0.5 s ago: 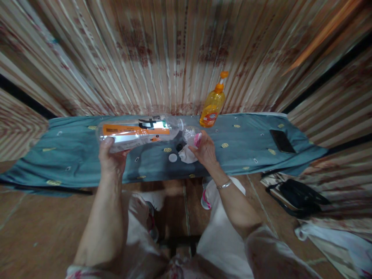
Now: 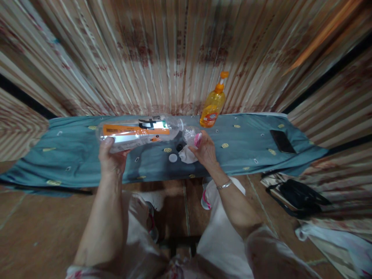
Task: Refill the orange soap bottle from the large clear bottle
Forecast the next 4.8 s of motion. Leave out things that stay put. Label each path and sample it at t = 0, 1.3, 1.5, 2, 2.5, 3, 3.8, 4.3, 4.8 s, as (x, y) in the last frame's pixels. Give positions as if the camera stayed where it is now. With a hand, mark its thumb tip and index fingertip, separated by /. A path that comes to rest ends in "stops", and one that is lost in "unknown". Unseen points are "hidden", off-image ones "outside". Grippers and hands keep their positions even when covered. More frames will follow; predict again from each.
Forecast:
large clear bottle with orange label: (138, 132) (138, 133) (138, 133) (141, 133) (148, 132) (147, 135) (146, 133) (145, 134) (144, 128)
left hand: (113, 137)/(119, 127) (114, 137)/(117, 126) (114, 138)/(118, 127) (116, 137)/(121, 129) (123, 136)/(128, 130) (122, 141)/(126, 133) (126, 141)/(125, 131) (123, 140)/(128, 133) (117, 130)/(130, 127)

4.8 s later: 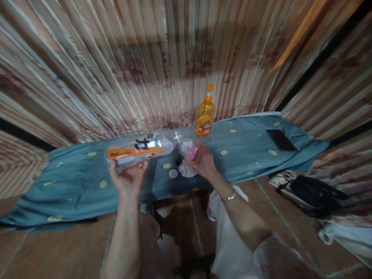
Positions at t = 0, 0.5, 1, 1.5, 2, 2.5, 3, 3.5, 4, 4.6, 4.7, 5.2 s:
left hand: (114, 158)/(126, 152) (132, 154)/(133, 149) (126, 158)/(123, 150) (124, 158)/(123, 151) (124, 158)/(124, 153) (126, 158)/(128, 154) (128, 157)/(128, 154) (127, 156)/(127, 153) (129, 156)/(129, 153) (127, 156)/(130, 154) (127, 157)/(128, 155) (125, 158)/(127, 154)

